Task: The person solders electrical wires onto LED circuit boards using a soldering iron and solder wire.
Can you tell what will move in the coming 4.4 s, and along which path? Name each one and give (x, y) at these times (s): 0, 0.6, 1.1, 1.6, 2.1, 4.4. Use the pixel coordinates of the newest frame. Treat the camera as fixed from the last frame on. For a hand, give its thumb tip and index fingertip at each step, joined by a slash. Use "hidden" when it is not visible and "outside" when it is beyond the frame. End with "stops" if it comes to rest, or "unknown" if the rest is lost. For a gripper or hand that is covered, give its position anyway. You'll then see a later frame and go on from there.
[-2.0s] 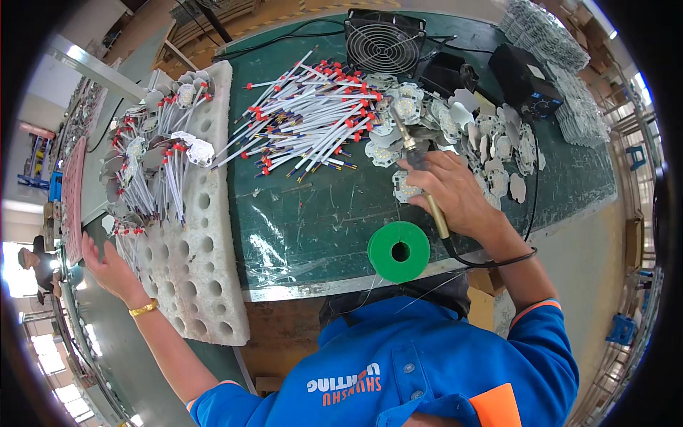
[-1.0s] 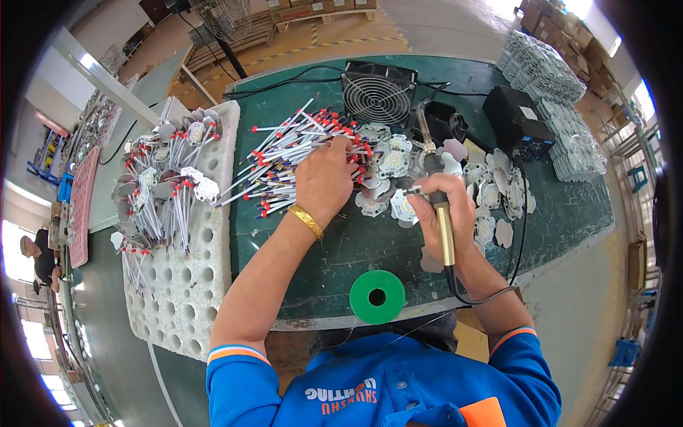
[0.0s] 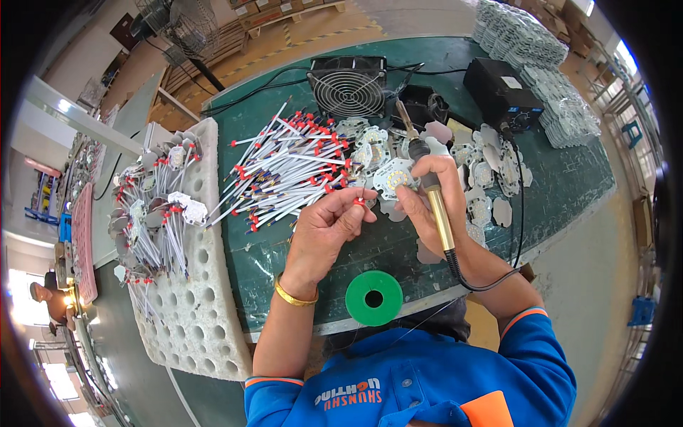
soldering iron with gold handle: (427, 173) (422, 180) (409, 191) (422, 180) (410, 192) (431, 295)
white LED circuit board: (394, 178) (389, 186) (380, 199) (389, 187) (377, 204) (352, 226)
white wire with red clip: (355, 202) (370, 214) (368, 219) (367, 212) (361, 222) (333, 262)
left hand: (361, 207)/(369, 194) (369, 212)/(376, 204) (370, 214)/(372, 216) (369, 215)/(365, 206) (374, 224)/(372, 218) (349, 249)/(347, 255)
right hand: (400, 190)/(416, 171) (397, 195)/(413, 178) (396, 206)/(401, 196) (402, 195)/(414, 179) (391, 211)/(403, 193) (433, 307)/(418, 313)

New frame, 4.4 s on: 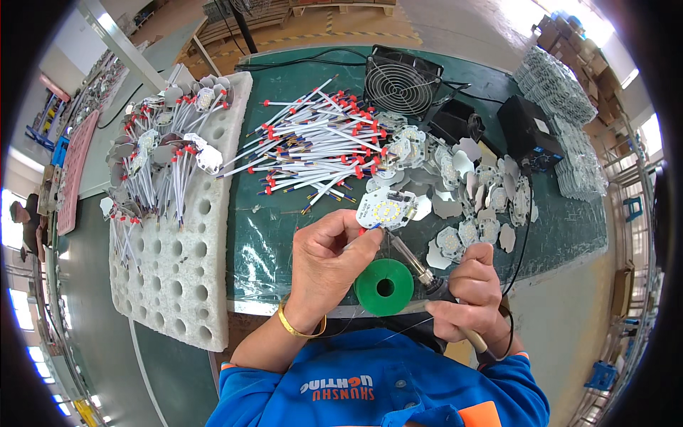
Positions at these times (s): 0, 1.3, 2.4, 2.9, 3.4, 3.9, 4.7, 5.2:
soldering iron with gold handle: (443, 295) (427, 189) (444, 220) (459, 242) (459, 297) (452, 293) (441, 239) (447, 229)
white LED circuit board: (385, 209) (393, 209) (408, 217) (403, 235) (403, 242) (406, 239) (410, 244) (416, 250)
white wire with red clip: (357, 240) hidden (378, 225) (356, 248) (356, 251) (356, 251) (389, 250) (389, 255)
left hand: (377, 231)/(373, 236) (386, 234)/(384, 235) (384, 229)/(391, 216) (379, 239)/(382, 229) (382, 245)/(382, 234) (379, 245)/(382, 234) (388, 244)/(395, 236) (393, 236)/(399, 239)
right hand: (440, 308)/(430, 308) (402, 210)/(414, 191) (407, 225)/(432, 226) (433, 257)/(450, 252) (454, 310)/(451, 309) (452, 304)/(445, 307) (417, 248)/(430, 239) (424, 242)/(443, 237)

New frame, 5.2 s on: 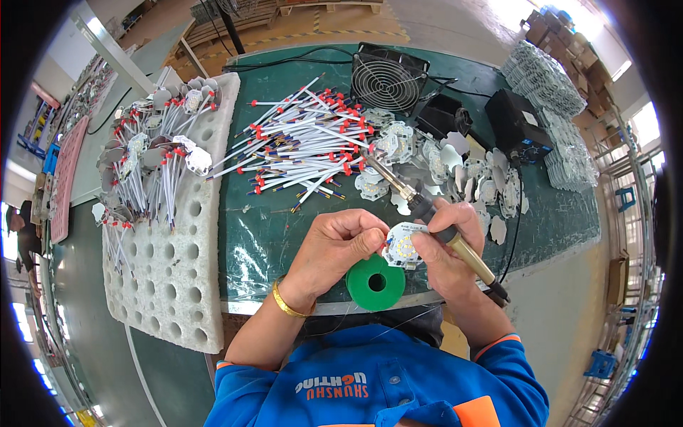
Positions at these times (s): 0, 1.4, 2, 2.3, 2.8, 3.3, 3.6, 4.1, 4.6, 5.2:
soldering iron with gold handle: (435, 222) (450, 228) (452, 219) (448, 199) (417, 173) (441, 171) (447, 173) (434, 195) (437, 181) (437, 188)
white LED circuit board: (406, 244) (264, 175) (321, 154) (282, 152) (346, 164) (341, 161) (351, 171) (351, 173) (349, 168) (362, 177)
white wire with red clip: (379, 251) (279, 190) (317, 170) (299, 169) (350, 193) (345, 188) (355, 196) (353, 198) (349, 197) (351, 204)
white LED circuit board: hidden (436, 232) (441, 235) (435, 213) (398, 192) (405, 180) (410, 178) (403, 196) (405, 190) (399, 196)
white wire with red clip: hidden hidden (345, 163) (316, 208) (354, 229) (348, 223) (351, 238) (346, 241) (375, 200) (372, 203)
left hand: (383, 231)/(388, 234) (307, 176)/(315, 173) (345, 172)/(335, 161) (333, 160)/(340, 154) (375, 198)/(378, 186) (368, 187)/(374, 175) (373, 197)/(384, 196) (372, 200)/(383, 198) (380, 206)/(378, 195) (381, 211)/(378, 215)
right hand: (413, 236)/(432, 230) (437, 250)/(444, 232) (436, 243)/(447, 226) (420, 225)/(436, 207) (380, 204)/(404, 179) (411, 185)/(427, 173) (419, 182)/(435, 172) (410, 213)/(418, 202) (420, 189)/(429, 186) (413, 197)/(427, 188)

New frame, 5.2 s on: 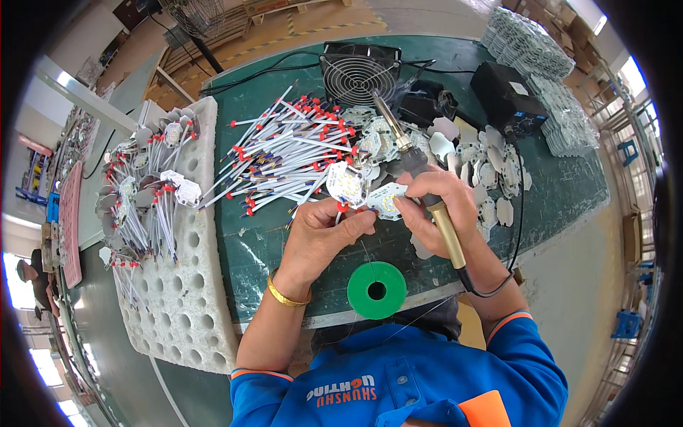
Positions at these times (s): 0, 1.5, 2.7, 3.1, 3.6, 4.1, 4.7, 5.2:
soldering iron with gold handle: (425, 186) (467, 238) (432, 290) (436, 286) (451, 255) (406, 205) (421, 224) (416, 227)
white LED circuit board: (346, 185) (309, 204) (312, 216) (312, 216) (313, 213) (319, 210) (322, 218) (318, 219)
white wire with red clip: (339, 215) (313, 237) (316, 246) (317, 247) (322, 239) (328, 238) (336, 240) (332, 244)
white LED circuit board: (386, 200) (359, 206) (363, 214) (364, 213) (365, 211) (377, 224) (388, 228) (385, 230)
white wire with red clip: (361, 210) (331, 272) (334, 278) (338, 281) (336, 281) (363, 234) stops
left hand: (371, 217)/(369, 220) (345, 230)/(342, 242) (352, 241)/(350, 246) (352, 239)/(352, 241) (352, 236)/(353, 240) (353, 232)/(363, 224) stops
right hand: (402, 197)/(413, 188) (462, 302)/(451, 243) (433, 302)/(424, 303) (432, 289)/(430, 291) (452, 268)/(450, 263) (392, 223)/(399, 211) (388, 233)/(411, 235) (384, 236)/(409, 238)

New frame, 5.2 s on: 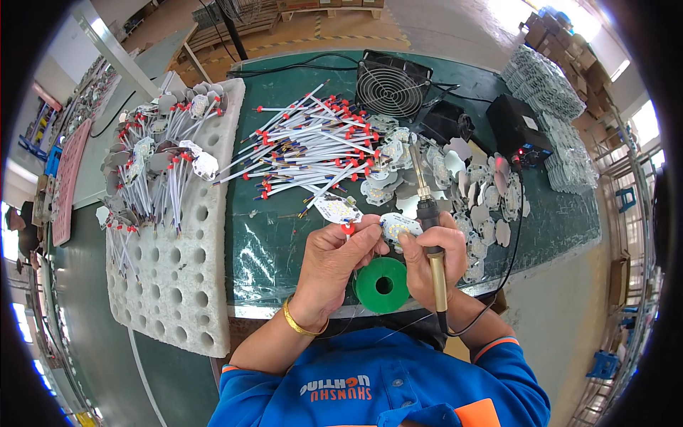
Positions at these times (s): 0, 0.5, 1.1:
soldering iron with gold handle: (430, 228) (451, 249) (442, 290)
white wire with red clip: (348, 235) (345, 250) (343, 251)
white LED circuit board: (400, 227) (397, 241) (397, 243)
white wire with red clip: (379, 226) (376, 238) (377, 241)
left hand: (373, 229)/(381, 220) (371, 242)/(378, 234) (368, 245)/(376, 236)
right hand: (399, 233)/(423, 237) (419, 266)/(442, 258) (443, 299)/(440, 300)

